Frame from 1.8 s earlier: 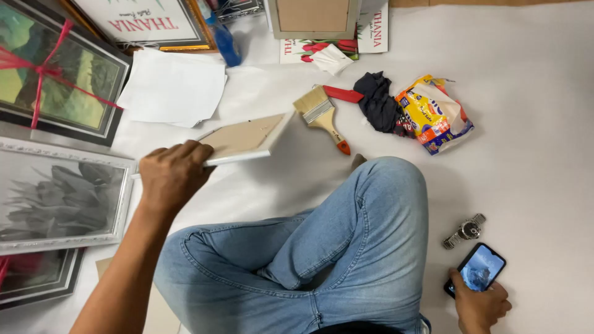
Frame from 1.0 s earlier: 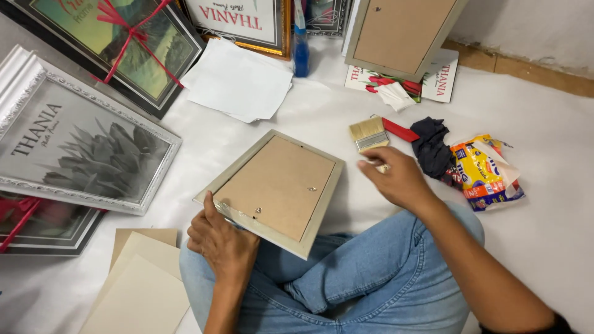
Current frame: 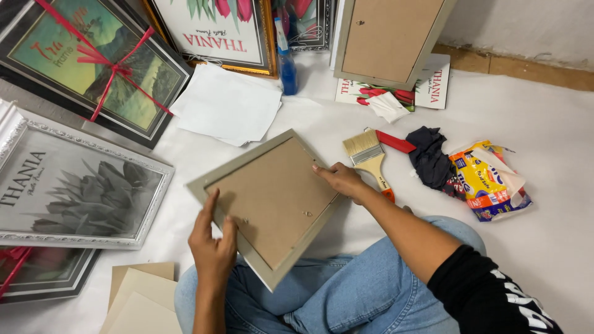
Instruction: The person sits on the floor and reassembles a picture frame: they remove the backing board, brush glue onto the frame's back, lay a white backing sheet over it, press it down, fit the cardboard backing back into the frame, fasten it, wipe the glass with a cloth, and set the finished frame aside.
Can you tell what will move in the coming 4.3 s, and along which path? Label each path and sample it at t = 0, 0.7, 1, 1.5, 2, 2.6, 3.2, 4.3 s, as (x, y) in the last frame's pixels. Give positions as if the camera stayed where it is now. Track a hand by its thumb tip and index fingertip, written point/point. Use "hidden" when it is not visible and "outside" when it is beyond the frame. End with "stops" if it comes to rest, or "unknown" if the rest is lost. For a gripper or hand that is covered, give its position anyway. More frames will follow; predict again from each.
grey-backed picture frame: (271, 204) (285, 180) (290, 185) (288, 183) (300, 184) stops
brown backing board: (272, 202) (285, 180) (290, 185) (288, 183) (300, 183) stops
red utility knife: (394, 141) (394, 141) (394, 141) (394, 141) (394, 141) (394, 141) (394, 141) (378, 138)
left hand: (228, 222)/(216, 192) (237, 183)/(223, 172) (233, 185)/(227, 176) (238, 196)/(227, 193) (244, 191)/(228, 188) (255, 193)/(244, 194) (257, 193)/(253, 191) (250, 186)/(241, 192)
right hand: (315, 168)/(329, 177) (325, 166)/(350, 174) (335, 170)/(354, 177) (374, 174)/(387, 162) (361, 178)/(364, 174) (356, 181)/(369, 181) (365, 176)/(372, 173) (374, 143)/(374, 142)

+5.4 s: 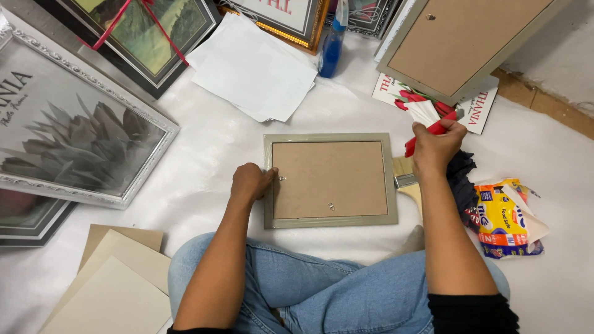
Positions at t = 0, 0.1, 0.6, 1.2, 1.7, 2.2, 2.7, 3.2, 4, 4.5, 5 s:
red utility knife: (433, 132) (421, 134) (392, 157) (394, 183) (410, 231) (293, 167) (288, 197) (296, 221) (414, 209) (384, 155) (382, 159)
left hand: (276, 171)/(261, 185) (276, 170)/(262, 186) (277, 173)/(263, 187) (276, 174)/(263, 185) (273, 171)/(264, 179) (272, 173)/(268, 171) (268, 174)/(269, 170) (276, 194)/(268, 184) (279, 192)/(270, 190) (279, 179)/(275, 174) (281, 179)/(274, 180)
right hand: (417, 122)/(443, 121) (415, 129)/(436, 121) (393, 155)/(388, 139) (383, 182)/(386, 165) (399, 221)/(395, 213) (289, 161)/(288, 144) (284, 192)/(283, 178) (295, 224)/(279, 214) (420, 213)/(394, 208) (381, 166)/(384, 150) (384, 172)/(385, 170)

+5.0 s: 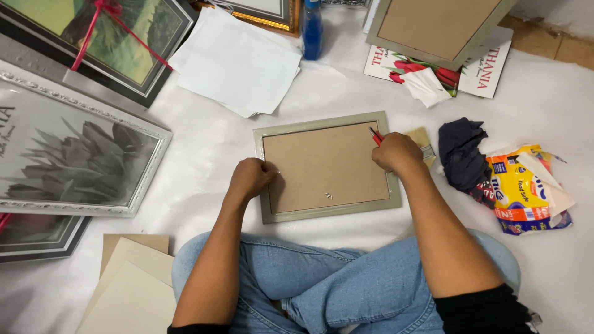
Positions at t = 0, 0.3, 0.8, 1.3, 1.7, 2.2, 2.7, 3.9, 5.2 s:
brown backing board: (326, 168) (326, 168) (326, 164) (327, 166) (318, 159) (134, 202) (140, 269) stops
clear plastic film: hidden hidden hidden hidden hidden (314, 175) (314, 175) (317, 158) (310, 104)
red utility knife: (380, 141) (378, 142) (379, 142) (382, 141) (392, 134) (358, 155) (369, 145) (336, 170) (351, 127)
left hand: (272, 175)/(268, 175) (272, 172)/(269, 172) (272, 167)/(271, 167) (275, 157)/(276, 159) (252, 153)/(259, 151) (63, 257)/(70, 257) (86, 327)/outside (301, 178)/(296, 154) (297, 138)/(283, 111)
right hand: (383, 155)/(386, 152) (384, 159)/(386, 154) (384, 157)/(386, 153) (387, 157)/(389, 150) (382, 135)/(383, 139) (346, 160)/(347, 140) (363, 155)/(368, 139) (339, 177)/(336, 170) (351, 130)/(337, 99)

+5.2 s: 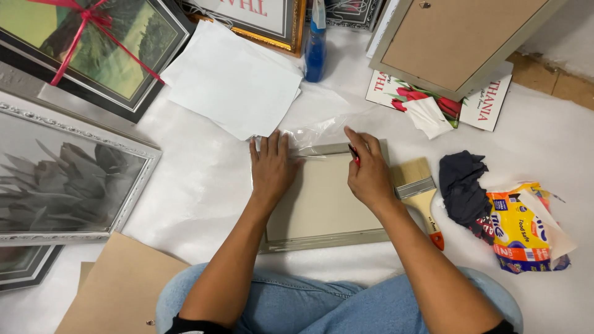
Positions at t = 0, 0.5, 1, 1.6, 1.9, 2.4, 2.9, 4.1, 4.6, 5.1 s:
red utility knife: (356, 158) (370, 158) (392, 168) (407, 195) (403, 190) (402, 191) (389, 172) (368, 185) (375, 179) (378, 176)
left hand: (299, 164)/(285, 135) (274, 137)/(256, 117) (263, 195)/(247, 199) (273, 205)/(258, 200) (282, 218)/(266, 208) (312, 205)/(273, 171) (258, 198)/(243, 185) (288, 238)/(282, 166) (287, 232)/(286, 165) (285, 222)/(283, 162)
right hand: (356, 161)/(344, 129) (373, 170)/(370, 159) (390, 182)/(392, 170) (399, 184)/(399, 176) (396, 189)/(397, 177) (404, 199)/(387, 182) (390, 185)/(384, 168) (366, 199)/(368, 172) (371, 190)/(380, 171) (375, 184)/(381, 180)

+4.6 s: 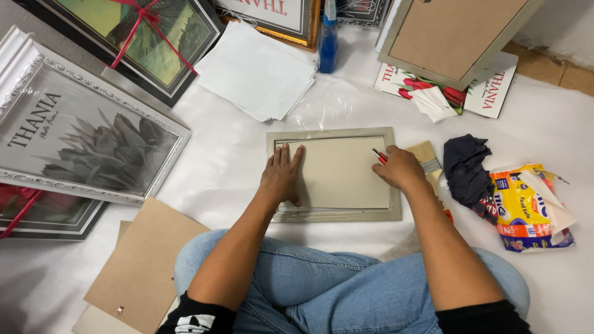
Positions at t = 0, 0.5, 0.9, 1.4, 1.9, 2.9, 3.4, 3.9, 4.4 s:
beige paper insert: (334, 173) (335, 172) (335, 172) (331, 176) (207, 142) (203, 164) stops
red utility knife: (382, 159) (385, 156) (385, 155) (392, 153) (403, 154) (407, 154) (404, 179) stops
wooden paintbrush with orange tip: (428, 170) (428, 170) (428, 170) (428, 170) (428, 170) (428, 170) (433, 167) (416, 130) (309, 148)
left hand: (299, 207)/(300, 146) (298, 198)/(297, 143) (300, 198)/(299, 145) (287, 147)/(287, 141) (147, 145)/(146, 141) (263, 163)/(245, 138) (269, 150)/(251, 130) (274, 148)/(254, 118) (289, 156)/(295, 117)
right hand: (379, 169)/(389, 153) (382, 164)/(389, 162) (382, 165)/(389, 161) (388, 163)/(392, 157) (404, 174)/(408, 146) (407, 169)/(410, 149) (430, 180)/(448, 168) (433, 152)/(441, 135) (344, 163)/(329, 153)

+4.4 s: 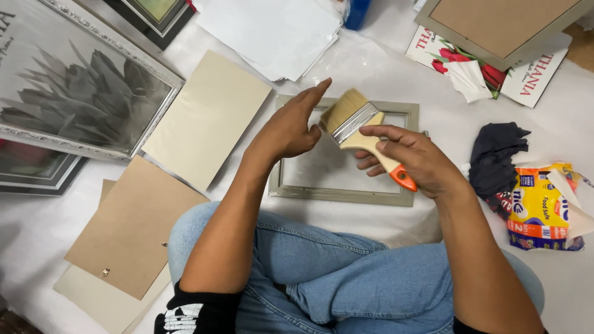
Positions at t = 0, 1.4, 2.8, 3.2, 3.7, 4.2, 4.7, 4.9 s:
wooden paintbrush with orange tip: (362, 133) (329, 159) (347, 157) (326, 128) (314, 153) (429, 127) (434, 129) (444, 132)
left hand: (314, 129)/(326, 80) (309, 111)/(297, 76) (305, 110)/(289, 75) (298, 100)/(267, 58) (299, 96)/(264, 55) (297, 98)/(266, 56) (338, 147)/(339, 122) (353, 145)/(346, 116)
right hand: (383, 146)/(363, 130) (348, 161)/(338, 149) (359, 159)/(353, 145) (331, 135)/(334, 123) (314, 165)/(307, 153) (418, 135)/(420, 125) (424, 117)/(426, 125) (433, 112)/(442, 132)

